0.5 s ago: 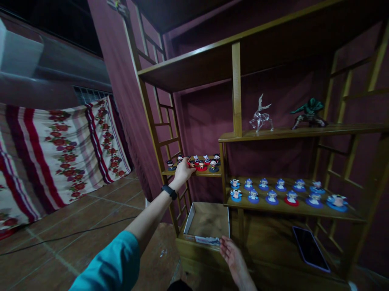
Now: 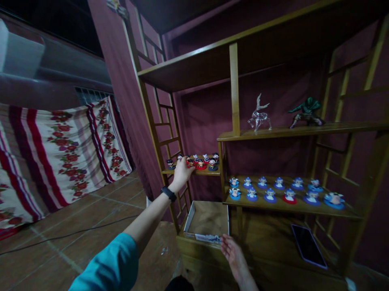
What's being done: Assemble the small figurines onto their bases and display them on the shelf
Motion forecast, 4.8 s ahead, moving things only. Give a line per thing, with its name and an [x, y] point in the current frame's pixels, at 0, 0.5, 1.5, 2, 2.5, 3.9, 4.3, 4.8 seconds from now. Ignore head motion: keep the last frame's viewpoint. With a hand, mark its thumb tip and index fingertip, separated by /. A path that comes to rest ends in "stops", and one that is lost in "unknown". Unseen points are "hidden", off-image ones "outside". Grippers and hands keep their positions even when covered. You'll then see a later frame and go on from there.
purple smartphone: [308, 246] [308, 246] [308, 246] [308, 246] [308, 246] [306, 239] [304, 255] [260, 261]
left hand: [195, 167]/[189, 158] [205, 168]/[198, 159] [188, 170]/[185, 164] [192, 168]/[188, 163] unknown
right hand: [228, 241]/[226, 237] [229, 240]/[226, 236] [229, 241]/[227, 238] [230, 241]/[226, 238] [235, 242]/[232, 238] [300, 245]/[311, 247] [309, 262]/[309, 263] [270, 270]/[262, 262]

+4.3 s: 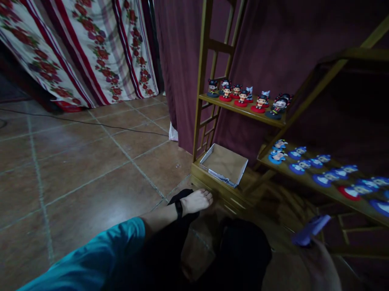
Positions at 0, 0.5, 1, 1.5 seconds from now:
purple smartphone: [311, 230] [271, 217] [235, 196] [221, 189]
left hand: [209, 201]/[210, 203] [208, 208]/[207, 209] [212, 197]/[216, 197] [212, 182]/[220, 187]
right hand: [310, 235]/[306, 234] [278, 227]/[267, 215] [235, 204]/[236, 197] [216, 196]/[226, 186]

